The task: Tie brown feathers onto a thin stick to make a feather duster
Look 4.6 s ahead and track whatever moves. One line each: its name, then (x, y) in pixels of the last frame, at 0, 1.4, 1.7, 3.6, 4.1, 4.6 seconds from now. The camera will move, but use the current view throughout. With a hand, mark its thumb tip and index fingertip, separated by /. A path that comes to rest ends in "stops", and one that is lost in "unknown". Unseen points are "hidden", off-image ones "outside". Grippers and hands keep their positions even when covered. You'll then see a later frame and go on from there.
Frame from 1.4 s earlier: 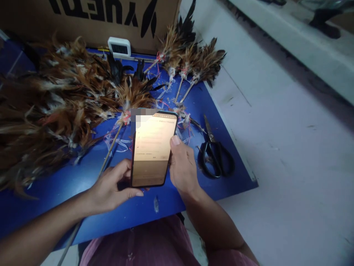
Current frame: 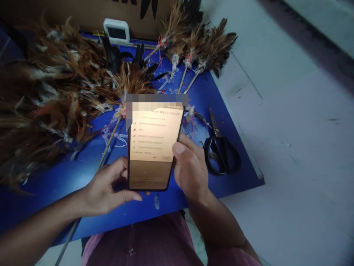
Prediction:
right hand: (174, 143)/(158, 146) (176, 139)/(159, 149) (178, 139)/(160, 151) (166, 148)/(156, 136) (162, 148)/(156, 138) (152, 149)/(152, 137)

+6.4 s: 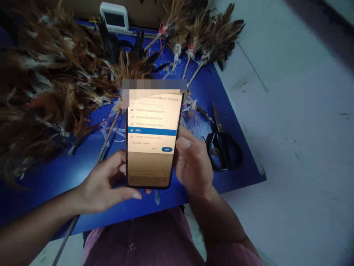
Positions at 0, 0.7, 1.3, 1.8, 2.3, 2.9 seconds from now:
black smartphone: (153, 138) (151, 138) (151, 139) (151, 137) (150, 135) (146, 136)
left hand: (140, 195)/(141, 167) (140, 193)/(141, 164) (138, 194)/(140, 169) (140, 191)/(139, 167) (142, 186)/(137, 165) (95, 141)/(101, 140)
right hand: (179, 136)/(153, 131) (163, 146)/(152, 133) (173, 146)/(152, 133) (177, 139)/(152, 126) (174, 129)/(150, 123) (170, 127)/(147, 119)

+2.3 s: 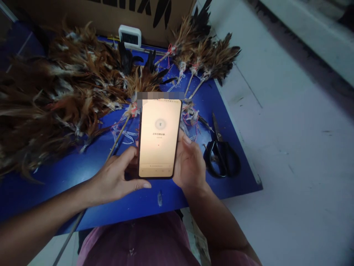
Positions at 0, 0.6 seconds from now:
left hand: (149, 185)/(144, 165) (110, 141)/(114, 140)

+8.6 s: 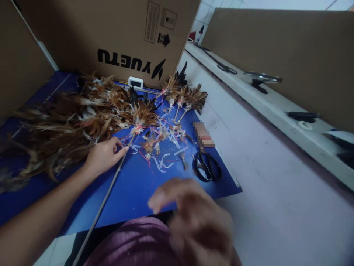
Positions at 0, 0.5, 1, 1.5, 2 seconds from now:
long stick with tied feathers: (137, 130) (133, 124) (137, 120) (120, 129) (110, 129)
left hand: (127, 148)/(121, 148) (124, 144)/(122, 150) (127, 143)/(125, 150) (118, 122)/(123, 133) (113, 127)/(113, 132)
right hand: (166, 219)/(157, 212) (145, 157)/(144, 154) (129, 125)/(131, 127) (111, 143)/(114, 148) (130, 135)/(127, 135)

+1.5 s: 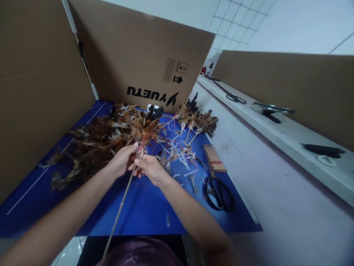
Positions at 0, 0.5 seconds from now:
left hand: (140, 144)/(143, 153) (136, 147)/(135, 151)
right hand: (134, 160)/(134, 164) (148, 155)/(145, 154)

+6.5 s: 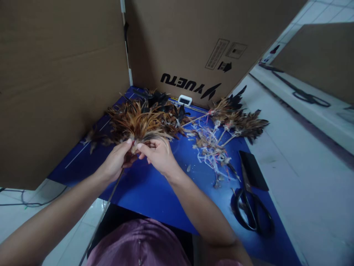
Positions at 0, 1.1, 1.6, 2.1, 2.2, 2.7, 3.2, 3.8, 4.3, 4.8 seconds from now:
long stick with tied feathers: (133, 145) (95, 138) (64, 146) (75, 146) (76, 144) (86, 146) (109, 146) (125, 154) (136, 159) (137, 159)
small brown feather tuft: hidden hidden hidden hidden hidden (148, 128) (167, 146) (163, 146) (143, 132) (141, 136)
left hand: (135, 139)/(136, 151) (100, 139)/(98, 144) (65, 147)/(61, 151) (76, 147)/(75, 148) (77, 147)/(77, 148) (90, 148)/(91, 148) (112, 149)/(113, 149) (130, 155)/(130, 155) (144, 163)/(143, 167) (143, 161)/(142, 166)
right hand: (138, 145)/(137, 150) (140, 139)/(136, 139) (123, 144)/(124, 144) (128, 148)/(131, 142) (127, 139)/(129, 131) (145, 124)/(150, 128) (173, 147)/(169, 145) (171, 148)/(165, 148) (140, 153)/(138, 159) (140, 159)/(138, 161)

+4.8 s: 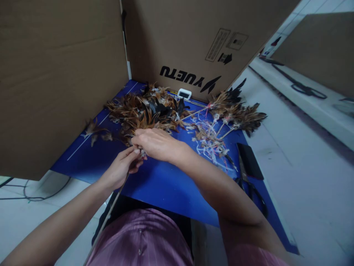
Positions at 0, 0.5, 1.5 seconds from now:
small brown feather tuft: (142, 127) (147, 136) hidden
left hand: (144, 151)/(143, 156) (141, 151)/(139, 158) (137, 153)/(132, 164)
right hand: (141, 149)/(139, 151) (142, 155)/(140, 154) (137, 163)/(133, 156)

